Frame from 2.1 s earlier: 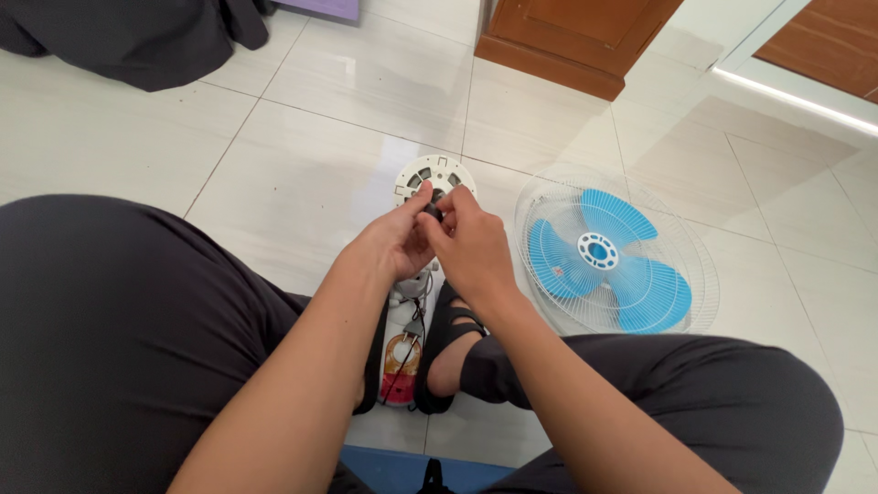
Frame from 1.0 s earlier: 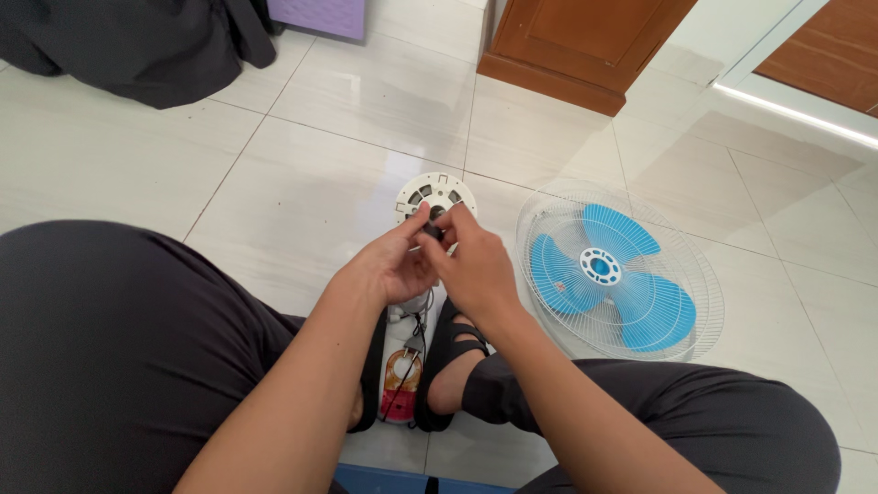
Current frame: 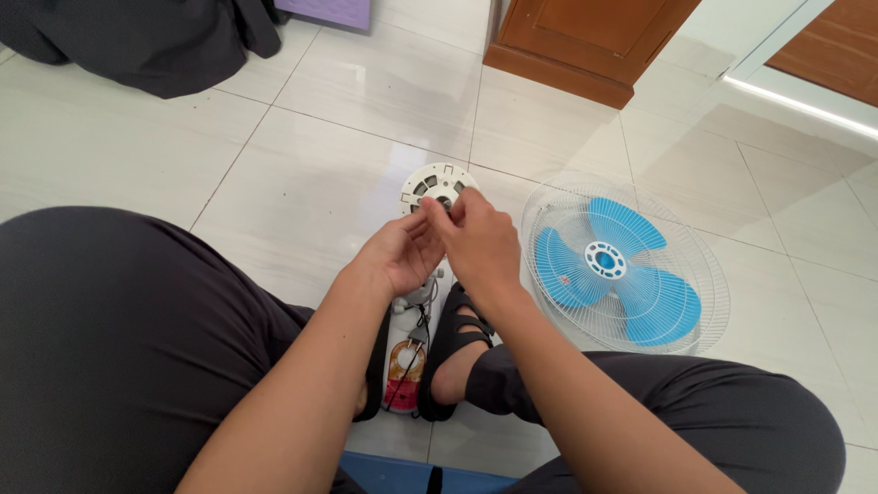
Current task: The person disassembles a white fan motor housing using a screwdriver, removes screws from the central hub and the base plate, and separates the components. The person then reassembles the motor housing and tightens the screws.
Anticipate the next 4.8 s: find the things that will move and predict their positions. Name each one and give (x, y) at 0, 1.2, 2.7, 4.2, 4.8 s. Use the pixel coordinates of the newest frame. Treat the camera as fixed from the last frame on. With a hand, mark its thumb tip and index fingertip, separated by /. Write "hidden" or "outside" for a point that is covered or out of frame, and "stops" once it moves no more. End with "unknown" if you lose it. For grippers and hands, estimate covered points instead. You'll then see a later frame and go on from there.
left hand: (426, 200)/(443, 211) (418, 194)/(430, 224) (408, 212)/(439, 218) (426, 204)/(441, 209) (427, 204)/(442, 214)
right hand: (428, 208)/(458, 227) (425, 223)/(442, 212) (430, 220)/(449, 212) (430, 207)/(457, 242) (423, 205)/(451, 239)

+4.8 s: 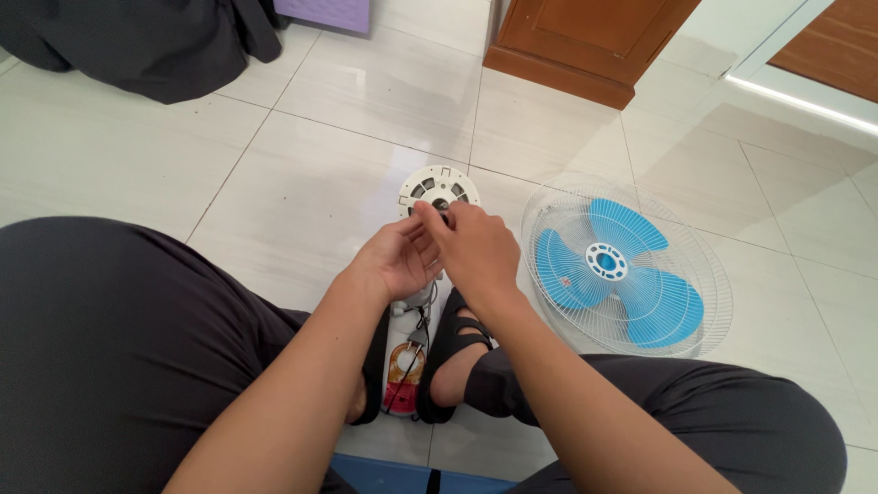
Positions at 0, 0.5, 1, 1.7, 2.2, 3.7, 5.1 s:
black-handled screwdriver: (444, 218) (443, 213) (435, 217) (432, 210) (430, 205) (423, 208) (420, 199)
left hand: (424, 207)/(440, 217) (413, 209)/(444, 212) (421, 201)/(440, 216) (425, 200)/(446, 215) (405, 207)/(414, 217) (417, 212)/(399, 200) (427, 208)/(421, 194)
right hand: (419, 209)/(448, 242) (423, 207)/(451, 224) (421, 221)/(439, 217) (432, 193)/(452, 227) (429, 205)/(450, 206) (428, 221)/(442, 188) (424, 181)/(450, 204)

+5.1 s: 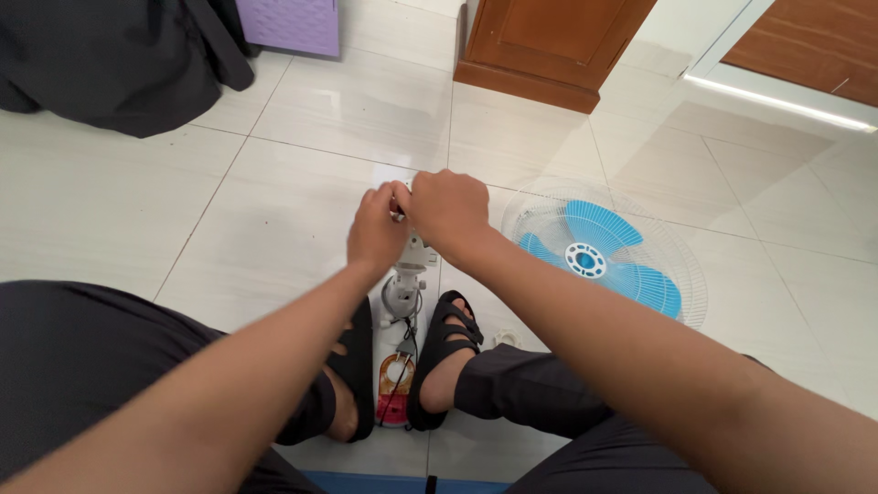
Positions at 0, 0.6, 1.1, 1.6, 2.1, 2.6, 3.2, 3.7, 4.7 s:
black-handled screwdriver: (399, 209) (408, 230) (397, 221) (406, 220) (410, 233) (402, 229) (407, 235) (408, 240) (419, 227)
left hand: (408, 216)/(401, 204) (411, 228)/(430, 233) (388, 209)/(410, 223) (402, 201)/(412, 221) (408, 201)/(414, 220) (405, 197)/(416, 220) (406, 205)/(412, 236) (415, 210)/(412, 236) (415, 206)/(426, 222)
right hand: (401, 190)/(428, 211) (413, 223)/(434, 242) (388, 229)/(404, 222) (393, 219)/(413, 209) (395, 233)/(417, 221) (396, 234)/(421, 222) (392, 237)/(418, 228) (396, 244)/(426, 240) (400, 226)/(432, 239)

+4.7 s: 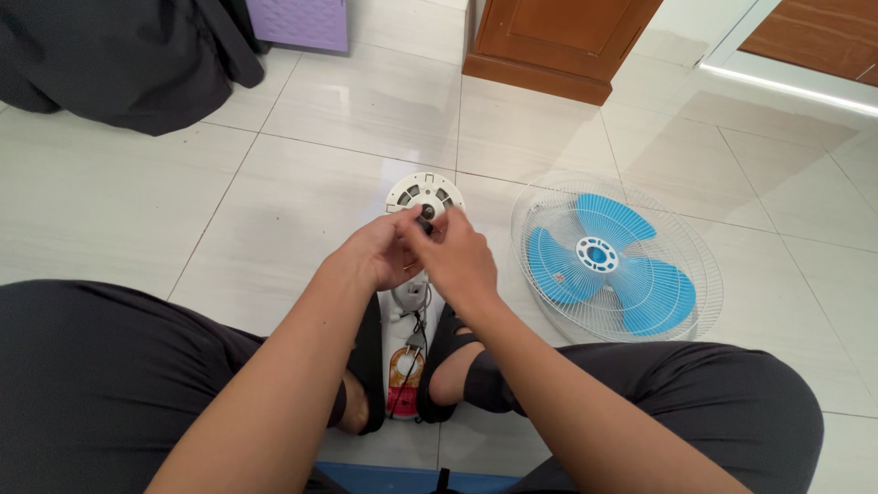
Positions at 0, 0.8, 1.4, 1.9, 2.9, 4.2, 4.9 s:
black-handled screwdriver: (423, 225) (419, 211) (406, 217) (404, 220) hidden (407, 224) (417, 220)
left hand: (419, 204)/(429, 220) (405, 199)/(415, 221) (401, 218)/(410, 205) (404, 229)/(406, 207) (407, 210)/(421, 230) stops
right hand: (403, 225)/(436, 238) (407, 214)/(424, 210) (389, 213)/(421, 210) (393, 226)/(408, 215) (406, 222)/(426, 241) (394, 232)/(422, 236) (405, 232)/(429, 244)

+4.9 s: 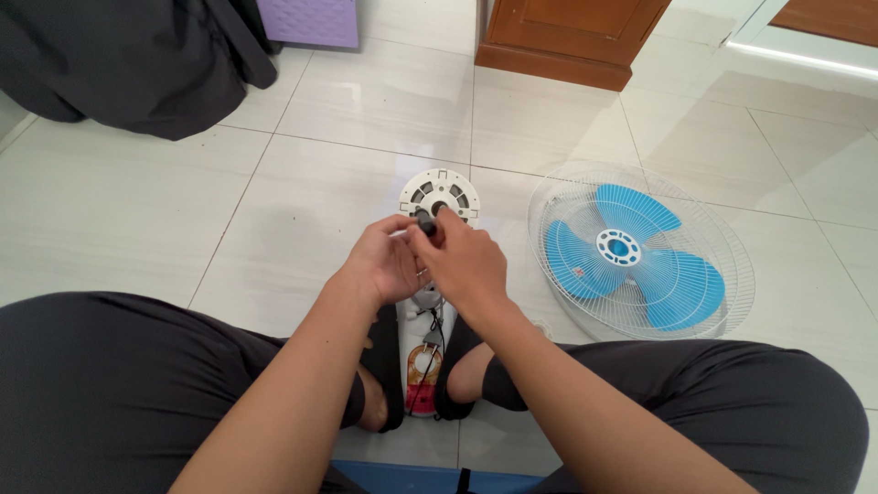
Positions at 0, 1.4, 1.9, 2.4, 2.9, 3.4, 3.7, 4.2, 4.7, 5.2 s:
left hand: (410, 213)/(433, 224) (418, 201)/(427, 228) (420, 200)/(439, 218) (421, 209)/(441, 227) (416, 198)/(431, 225) (418, 192)/(432, 219) (413, 218)/(438, 226) (410, 210)/(443, 225) (412, 197)/(432, 224) (415, 202)/(432, 222)
right hand: (413, 234)/(438, 244) (416, 215)/(449, 219) (425, 225)/(439, 233) (415, 220)/(442, 247) (419, 226)/(434, 239) (416, 235)/(433, 207) (411, 224)/(443, 245) (409, 229)/(436, 235) (408, 237)/(426, 227) (408, 238)/(428, 217)

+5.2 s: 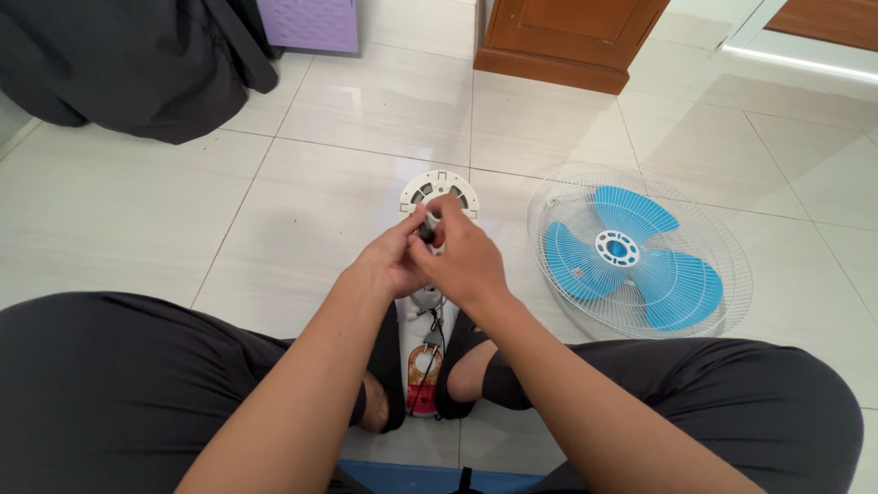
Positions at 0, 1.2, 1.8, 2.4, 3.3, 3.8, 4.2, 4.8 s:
black-handled screwdriver: (424, 232) (426, 225) (421, 224) (421, 218) (434, 212) (413, 214) (421, 207) (423, 218)
left hand: (418, 202)/(435, 222) (417, 199)/(433, 228) (412, 206)/(439, 230) (408, 208)/(440, 225) (418, 204)/(435, 218) (410, 207)/(433, 212) (414, 200)/(435, 214) (419, 207)/(414, 225)
right hand: (411, 238)/(431, 217) (415, 232)/(440, 230) (409, 230)/(436, 235) (413, 225)/(438, 231) (425, 215)/(441, 230) (405, 215)/(416, 226) (413, 203)/(421, 232) (425, 207)/(417, 218)

